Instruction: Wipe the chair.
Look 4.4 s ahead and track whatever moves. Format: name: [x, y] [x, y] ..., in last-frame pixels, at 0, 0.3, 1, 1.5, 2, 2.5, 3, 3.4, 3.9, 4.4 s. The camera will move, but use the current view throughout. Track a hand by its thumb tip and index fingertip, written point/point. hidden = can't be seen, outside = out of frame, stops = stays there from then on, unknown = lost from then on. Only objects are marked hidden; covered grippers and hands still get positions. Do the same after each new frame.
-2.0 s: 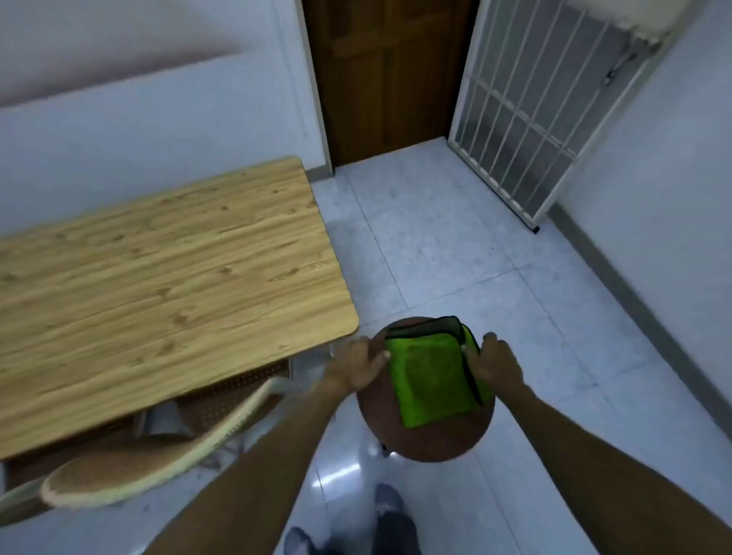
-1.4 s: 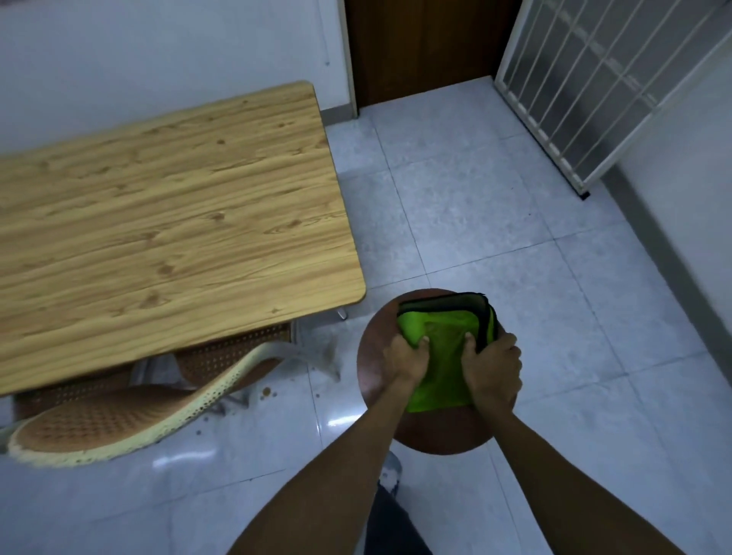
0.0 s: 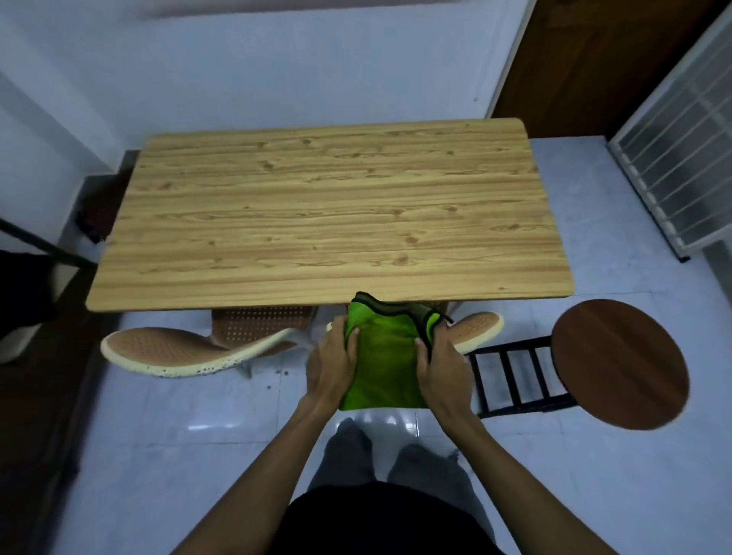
green cloth with black trim: [387, 351] [381, 338] [342, 330] [333, 322] [397, 341] [349, 331] [387, 356] [471, 340] [486, 324] [485, 322]
left hand: [353, 327]/[348, 328] [351, 331]/[346, 325] [315, 305]/[311, 280] [311, 302]/[312, 279] [316, 305]/[313, 280] [313, 294]/[313, 279] [318, 292]/[313, 281] [396, 337]/[380, 327] [405, 333]/[379, 326] [399, 335]/[383, 358]
right hand: [417, 340]/[430, 339] [400, 378]/[387, 348] [348, 356]/[322, 332] [339, 344]/[320, 323] [393, 365]/[378, 337] [320, 337]/[328, 328] [400, 376]/[393, 343] [491, 354]/[498, 319] [485, 310]/[480, 311] [484, 315]/[486, 307]

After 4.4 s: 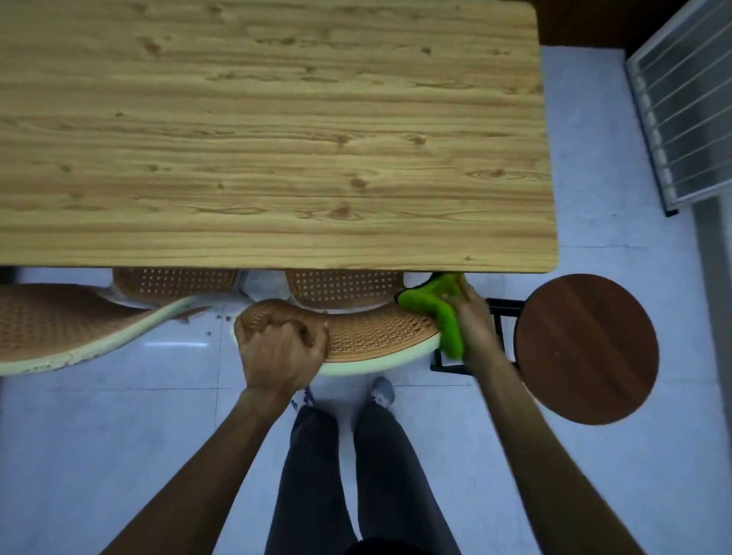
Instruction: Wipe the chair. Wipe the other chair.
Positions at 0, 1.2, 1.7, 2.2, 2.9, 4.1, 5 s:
green cloth with black trim: [438, 307] [396, 334] [352, 318] [301, 324] [401, 340] [264, 379] outside
left hand: [319, 325]/[299, 351] [319, 342]/[274, 307] [333, 366]/[287, 311] [332, 362]/[284, 307] [337, 342]/[315, 348] [209, 324]/[212, 296] outside
right hand: [437, 300]/[443, 285] [364, 344]/[344, 329] [332, 319]/[352, 313] [297, 325]/[315, 337] [399, 359]/[402, 321] [333, 328]/[333, 325] outside

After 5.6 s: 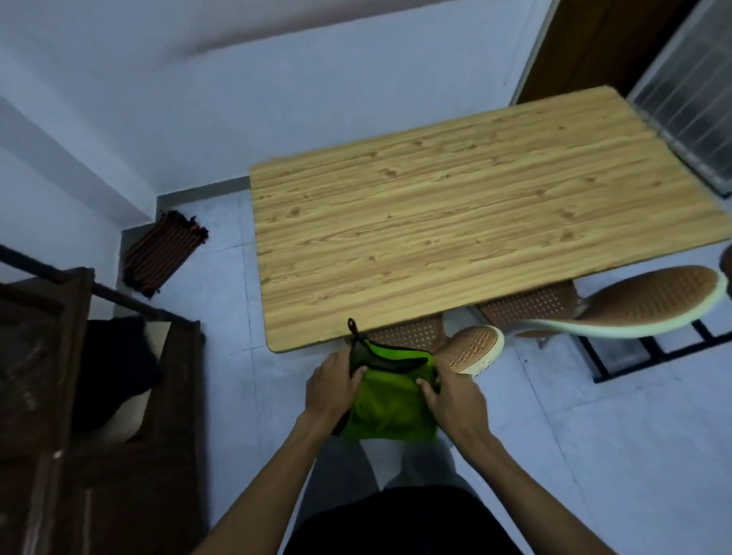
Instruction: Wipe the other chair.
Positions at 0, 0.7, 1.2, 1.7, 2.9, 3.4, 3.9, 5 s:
green cloth with black trim: [389, 391] [341, 371] [346, 358] [402, 381] [386, 379] [432, 366] [476, 346] [484, 336]
left hand: [364, 363]/[352, 351] [295, 339]/[299, 318] [290, 347]/[298, 321] [302, 361]/[299, 321] [296, 355]/[299, 322] [337, 361]/[334, 332] [392, 367]/[375, 351] [382, 372]/[369, 357]
right hand: [420, 380]/[434, 375] [331, 391]/[317, 363] [320, 374]/[317, 349] [425, 406]/[390, 374] [389, 401]/[377, 369] [428, 372]/[450, 349] [456, 352]/[492, 335] [478, 332]/[480, 319]

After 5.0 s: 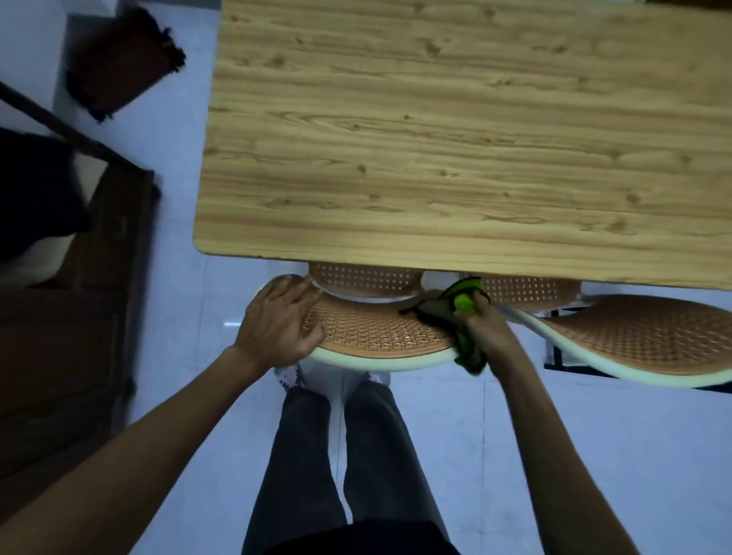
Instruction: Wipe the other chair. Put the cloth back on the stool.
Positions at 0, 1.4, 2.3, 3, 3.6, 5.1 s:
green cloth with black trim: [460, 317] [363, 329] [396, 354] [422, 355] outside outside
left hand: [321, 323]/[313, 298] [322, 314]/[311, 283] [331, 313]/[309, 321] [410, 302]/[402, 288] outside outside
right hand: [455, 312]/[464, 294] [340, 339]/[327, 322] [383, 425]/[374, 361] [463, 343]/[459, 363] outside outside

